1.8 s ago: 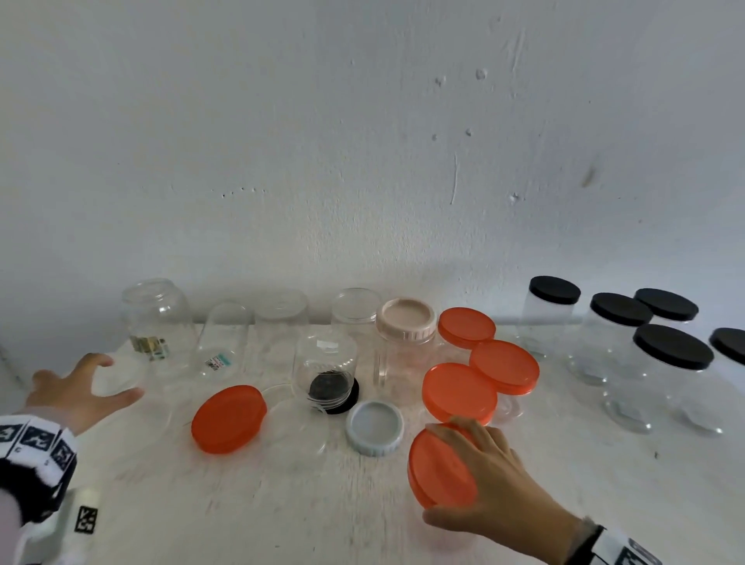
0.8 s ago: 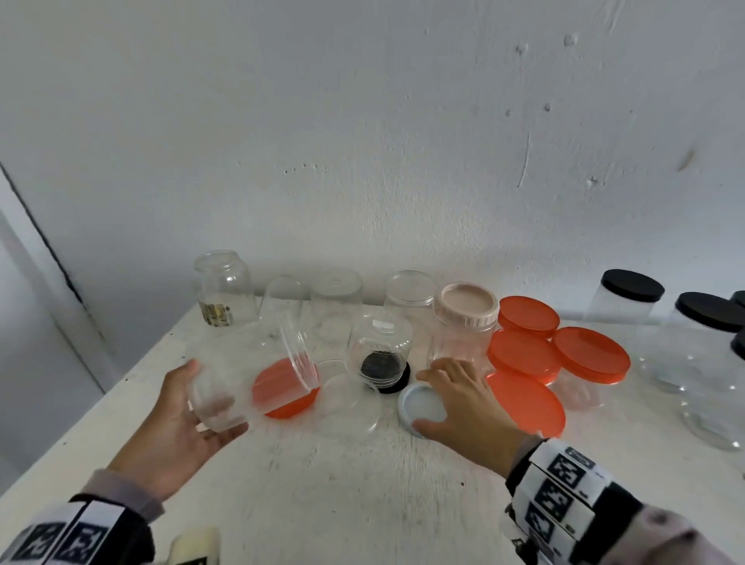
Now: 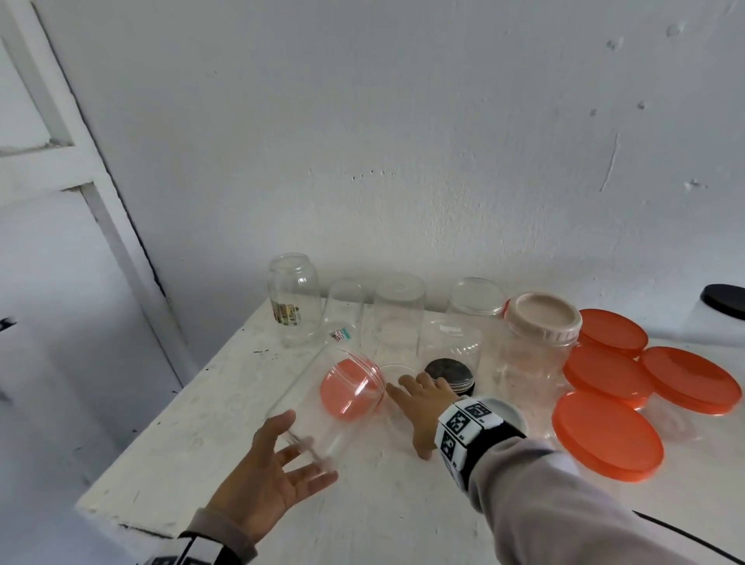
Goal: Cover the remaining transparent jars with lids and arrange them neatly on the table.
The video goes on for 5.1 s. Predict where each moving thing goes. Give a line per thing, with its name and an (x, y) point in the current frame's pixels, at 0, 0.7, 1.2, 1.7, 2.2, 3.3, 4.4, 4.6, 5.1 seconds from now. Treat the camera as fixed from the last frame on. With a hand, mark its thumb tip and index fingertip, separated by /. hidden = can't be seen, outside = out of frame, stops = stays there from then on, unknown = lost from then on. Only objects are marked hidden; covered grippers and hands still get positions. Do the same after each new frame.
large clear plastic jar: (327, 408) (340, 417) (387, 422) (404, 434) (409, 449) stops
clear plastic lid: (407, 422) (435, 384) (438, 366) (443, 375) (415, 410) (413, 418) stops
left hand: (297, 416)/(299, 413) (334, 460)/(320, 419) (398, 474)/(371, 405) (421, 497)/(383, 407) (439, 475)/(399, 398) (438, 469)/(393, 394) stops
right hand: (423, 451)/(387, 380) (411, 417)/(419, 351) (406, 370)/(422, 326) (406, 392)/(404, 335) (410, 444)/(368, 369) (396, 463)/(363, 376) (401, 460)/(375, 374) (395, 456)/(372, 375) (385, 447)/(380, 373)

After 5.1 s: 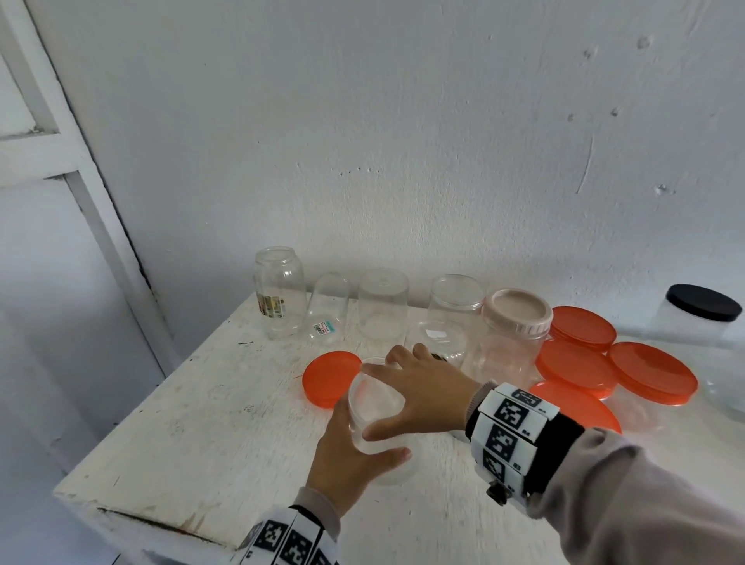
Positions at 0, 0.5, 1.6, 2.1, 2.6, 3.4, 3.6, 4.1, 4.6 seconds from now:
large clear plastic jar: (383, 436) (370, 420) (252, 359) stops
clear plastic lid: (385, 402) (370, 401) (247, 336) stops
short clear plastic jar: (439, 341) (432, 355) (416, 374) (425, 418) (429, 429) (428, 438) (432, 442) (432, 448) (422, 455)
orange screw lid: (332, 379) (332, 379) (332, 379) (340, 376) (338, 376) (401, 404) (411, 412) (422, 420) (410, 421)
left hand: (412, 451)/(368, 384) (387, 463)/(352, 385) (265, 370)/(215, 322) (364, 385)/(337, 338) (359, 392)/(319, 346) (420, 433)/(384, 361) (431, 445)/(394, 366) (442, 460)/(406, 369) (420, 478)/(371, 372)
right hand: (360, 432)/(359, 363) (402, 343)/(434, 323) (397, 391)/(421, 328) (422, 430)/(443, 391) (425, 466)/(435, 397) (419, 481)/(420, 393) (417, 481)/(420, 396) (416, 482)/(423, 395) (413, 455)/(409, 362)

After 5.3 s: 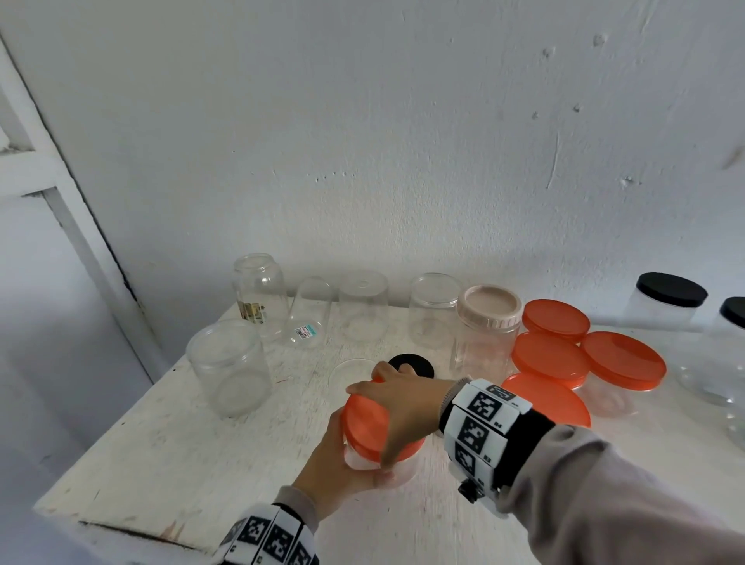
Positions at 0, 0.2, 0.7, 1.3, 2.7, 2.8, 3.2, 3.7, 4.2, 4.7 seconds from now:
right hand: (383, 470)/(345, 387) (383, 471)/(345, 390) (382, 473)/(347, 394) (362, 460)/(352, 386) (381, 457)/(345, 388) (372, 456)/(349, 388) (380, 467)/(348, 389) (383, 462)/(348, 389) (371, 467)/(348, 388) (381, 469)/(344, 395)

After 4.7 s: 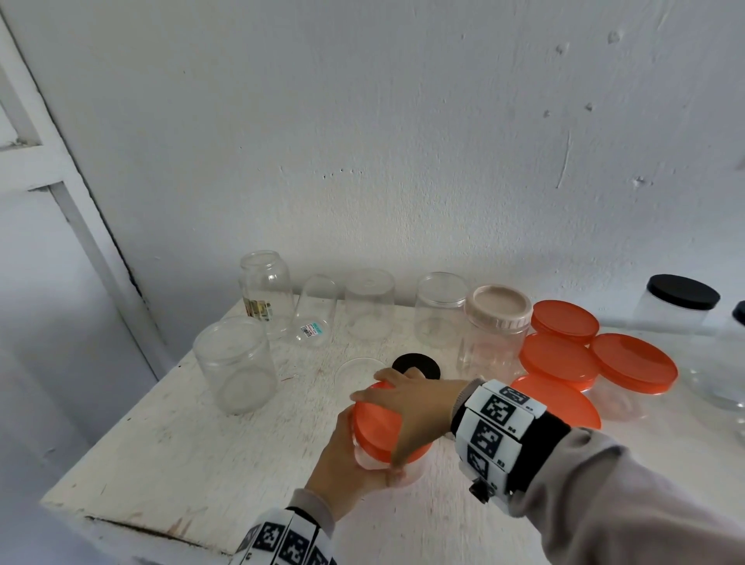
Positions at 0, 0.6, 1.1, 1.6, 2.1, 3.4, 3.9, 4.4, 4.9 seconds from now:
short clear plastic jar: (392, 460) (392, 460) (390, 456) (333, 450) (231, 446) (194, 443) stops
orange screw lid: (391, 424) (392, 424) (392, 422) (333, 430) (223, 424) (186, 416) stops
black screw lid: (416, 366) (416, 366) (416, 366) (415, 369) (410, 370) (418, 379) (421, 392) (422, 412) (440, 416)
slim clear jar with sticker: (315, 310) (315, 310) (315, 310) (315, 310) (315, 310) (320, 303) (324, 310) (319, 319) (331, 344)
left hand: (413, 479)/(369, 400) (414, 478)/(371, 401) (413, 473)/(364, 398) (337, 493)/(313, 404) (233, 483)/(204, 398) (331, 317)/(297, 312) (337, 325)/(296, 323) (333, 347)/(284, 335) (345, 366)/(325, 381)
right hand: (389, 470)/(351, 394) (371, 461)/(354, 389) (362, 455)/(362, 388) (384, 384)/(392, 360) (398, 390)/(409, 354) (397, 411)/(416, 356) (400, 427)/(413, 360) (400, 448)/(413, 376) (417, 449)/(425, 371)

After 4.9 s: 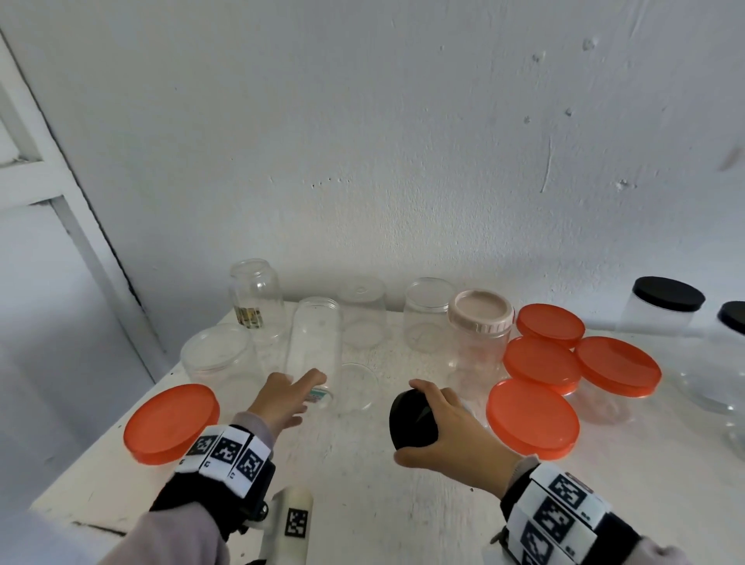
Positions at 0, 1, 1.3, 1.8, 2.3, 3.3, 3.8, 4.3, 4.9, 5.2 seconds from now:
black screw lid: (414, 421) (413, 357) (399, 361) (372, 368) (360, 375) stops
slim clear jar with sticker: (313, 350) (347, 388) (366, 404) (361, 419) stops
left hand: (327, 372)/(310, 387) (367, 444)/(333, 392) (382, 458)/(349, 396) (391, 430)/(356, 364) (388, 429)/(358, 376) stops
right hand: (394, 453)/(405, 375) (397, 391)/(403, 316) (387, 398)/(384, 318) (381, 403)/(347, 334) (376, 405)/(327, 351) (338, 408)/(351, 360) (343, 410)/(349, 357) (351, 410)/(335, 355) (357, 412)/(338, 356) (332, 406)/(362, 359)

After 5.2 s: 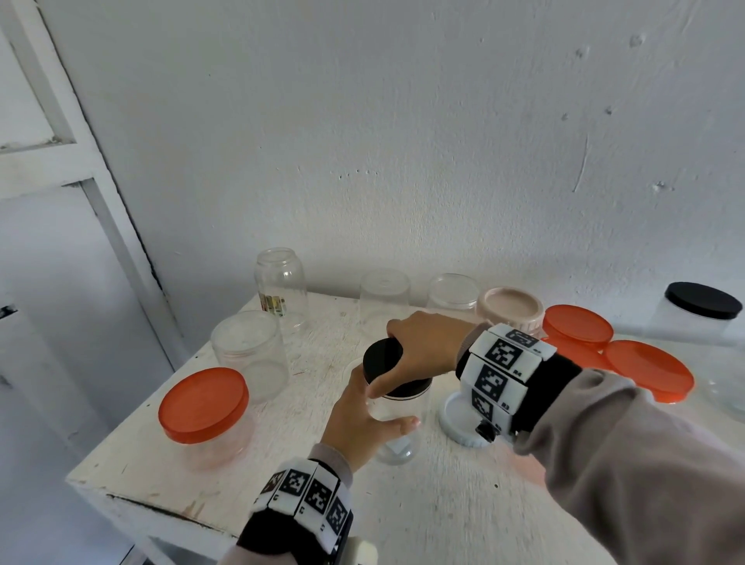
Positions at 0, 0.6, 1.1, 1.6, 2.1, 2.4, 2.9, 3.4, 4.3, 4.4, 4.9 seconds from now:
right hand: (365, 395)/(393, 351) (368, 398)/(370, 346) (359, 389)/(366, 347) (362, 393)/(364, 350) (366, 398)/(370, 349) (388, 404)/(358, 347) (387, 403)/(358, 347) (383, 401)/(357, 349) (375, 400)/(367, 345) (380, 400)/(362, 347) (380, 401)/(355, 350)

